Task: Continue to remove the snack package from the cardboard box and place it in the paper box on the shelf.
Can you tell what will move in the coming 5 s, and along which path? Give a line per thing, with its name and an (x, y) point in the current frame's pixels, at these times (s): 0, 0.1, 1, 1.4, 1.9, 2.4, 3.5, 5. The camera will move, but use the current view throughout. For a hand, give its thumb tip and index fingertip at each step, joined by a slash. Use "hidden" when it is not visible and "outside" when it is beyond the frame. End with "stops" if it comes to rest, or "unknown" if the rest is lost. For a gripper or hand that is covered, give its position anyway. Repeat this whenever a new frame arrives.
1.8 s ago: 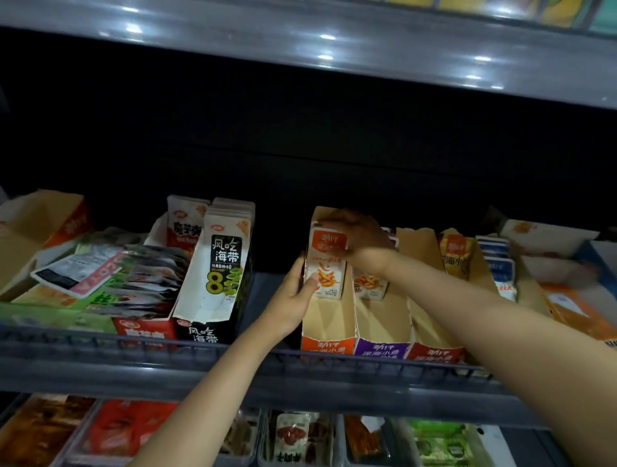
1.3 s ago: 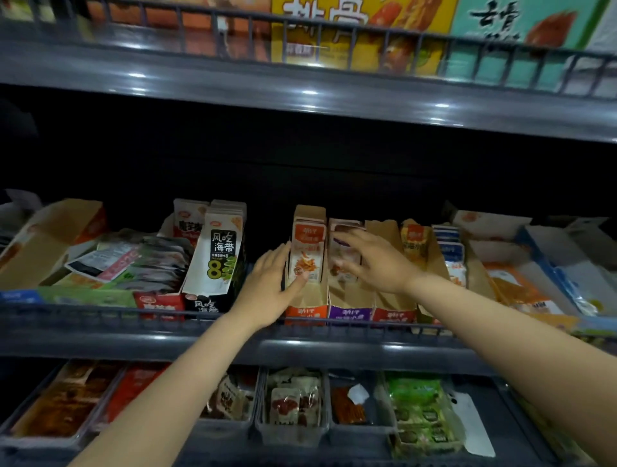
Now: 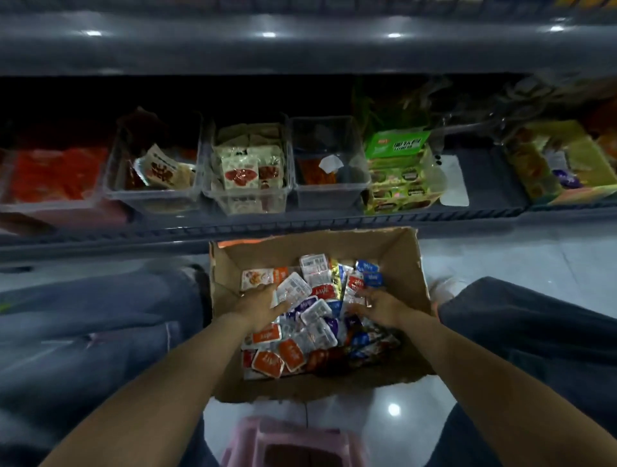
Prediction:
purple-and-white snack packets: (320, 316) (320, 316) (333, 322) (355, 276) (347, 207) (354, 100) outside outside
left hand: (291, 301)/(277, 280) (292, 306)/(281, 290) (324, 305)/(325, 318) (342, 270)/(341, 270) (341, 192)/(350, 185) (396, 112)/(371, 52) unknown
right hand: (341, 304)/(350, 300) (348, 306)/(352, 305) (342, 332)/(344, 322) (354, 269)/(350, 267) (363, 177)/(345, 173) (440, 16)/(348, 35) unknown

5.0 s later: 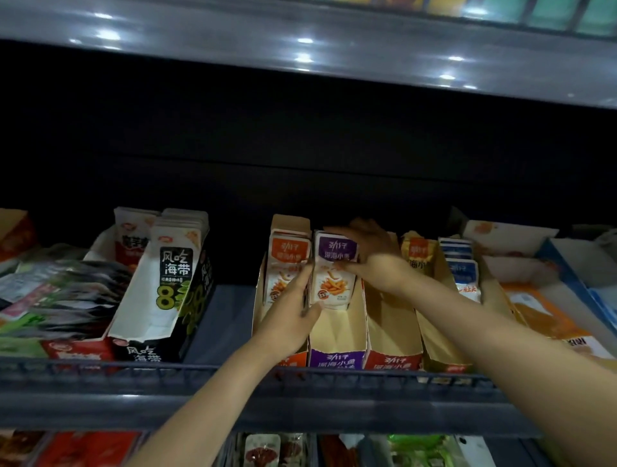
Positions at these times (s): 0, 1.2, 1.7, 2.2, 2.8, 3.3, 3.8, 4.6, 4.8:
left hand: (321, 300)/(314, 256) (340, 308)/(317, 256) outside/(347, 432) outside outside outside outside outside outside
right hand: (332, 260)/(330, 225) (374, 290)/(370, 242) outside/(408, 435) outside outside outside outside outside outside

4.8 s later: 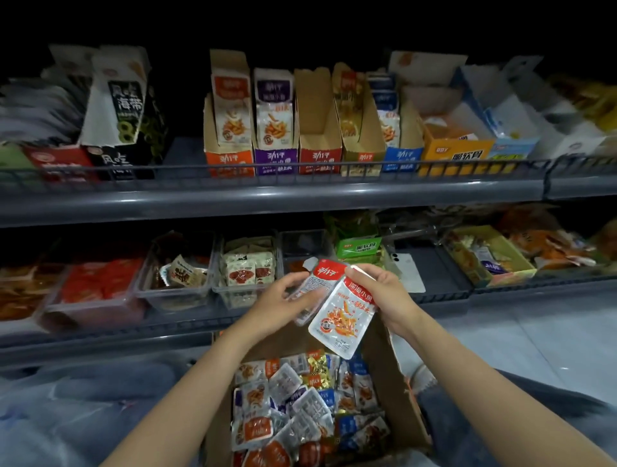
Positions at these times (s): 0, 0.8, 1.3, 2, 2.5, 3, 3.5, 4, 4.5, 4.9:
red-and-white snack packets: (337, 310) (320, 263) (314, 174) (328, 102) (320, 73) (321, 79) (314, 105) (313, 118) stops
left hand: (325, 290)/(314, 270) (314, 265)/(322, 267) (297, 165)/(308, 179) (302, 80)/(310, 92) (309, 114)/(292, 71) (308, 116)/(289, 72) (311, 115)/(294, 77) (312, 115)/(295, 79) (308, 113)/(290, 81) (300, 114)/(277, 85)
right hand: (345, 272)/(342, 273) (319, 215)/(322, 215) (316, 123)/(318, 116) (337, 75)/(333, 53) (320, 48)/(311, 23) (320, 50)/(309, 31) (307, 72)/(303, 70) (305, 80)/(303, 71) (316, 72)/(310, 48) (325, 100)/(319, 67)

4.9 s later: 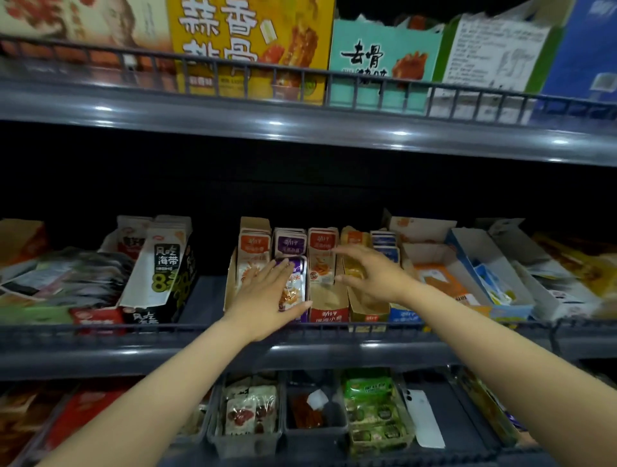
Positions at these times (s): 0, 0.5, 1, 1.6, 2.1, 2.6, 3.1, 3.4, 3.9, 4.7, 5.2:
gold foil snack packets: outside outside outside outside outside outside outside (284, 466) (330, 445) (353, 355) (377, 299)
left hand: (311, 303)/(294, 258) (307, 446)/(297, 390) outside outside outside outside (294, 433)/(290, 430) (273, 423)/(259, 405) (238, 397)/(260, 411) (356, 354)/(342, 342) (365, 306)/(367, 302)
right hand: (334, 276)/(330, 245) (340, 439)/(337, 386) outside outside outside outside outside/(309, 455) (314, 463)/(311, 442) (337, 431)/(331, 406) (361, 320)/(368, 294) (389, 278)/(387, 267)

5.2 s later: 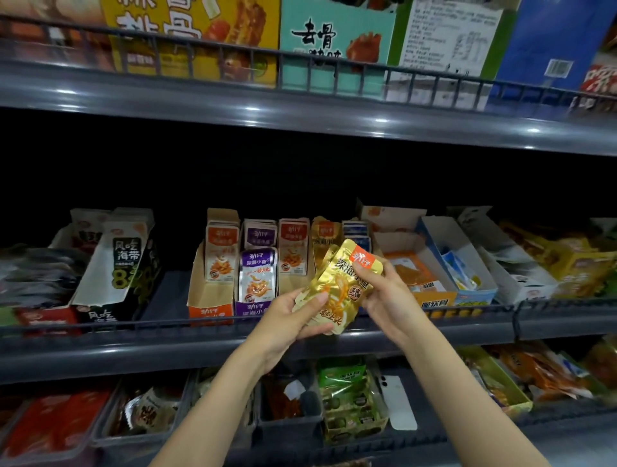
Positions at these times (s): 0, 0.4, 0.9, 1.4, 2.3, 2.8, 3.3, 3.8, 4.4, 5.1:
purple-and-white snack packets: (257, 276) (257, 276) (257, 276) (257, 276) (257, 276) (257, 276) (259, 280) (257, 258) stops
gold foil snack packets: (339, 287) (347, 263) (348, 236) (328, 251) (328, 255) (332, 245) stops
left hand: (327, 294)/(331, 291) (332, 261)/(340, 257) (323, 234)/(311, 235) (320, 260)/(318, 238) (324, 257)/(322, 237) (262, 283)/(240, 237) (259, 305)/(235, 242) (260, 305)/(236, 244) (261, 305)/(238, 246) (256, 302)/(234, 247)
right hand: (351, 266)/(351, 255) (352, 259)/(352, 218) (352, 230)/(357, 200) (324, 246)/(317, 216) (326, 245)/(322, 215) (259, 266)/(260, 236) (248, 286)/(253, 253) (252, 260)/(249, 223) (253, 262)/(248, 218) (279, 287)/(280, 238)

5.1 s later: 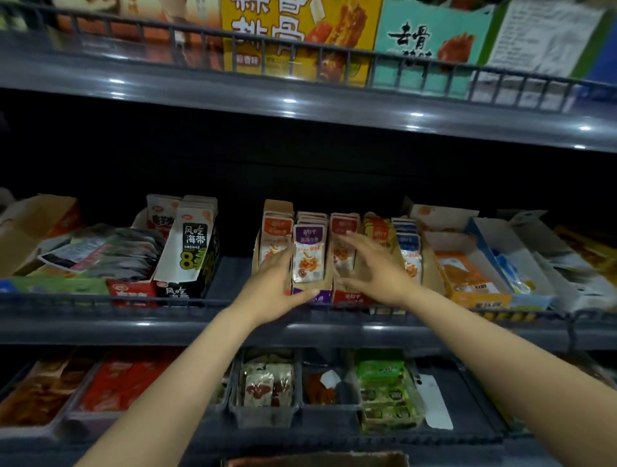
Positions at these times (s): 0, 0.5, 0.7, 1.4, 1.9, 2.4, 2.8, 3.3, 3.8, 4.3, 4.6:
blue-and-white snack packets: hidden outside outside outside outside outside outside (365, 439) (388, 342) (421, 298) (448, 272)
left hand: (321, 291)/(298, 238) (325, 438)/(309, 380) outside/(300, 427) outside outside outside outside (357, 445)/(358, 440) (371, 352)/(378, 342) (395, 296)/(399, 290) (422, 267)/(408, 246)
right hand: (338, 279)/(340, 232) (357, 435)/(360, 376) outside/(360, 424) outside outside outside outside (369, 416)/(373, 388) (395, 318)/(390, 297) (430, 288)/(426, 258) (455, 271)/(458, 238)

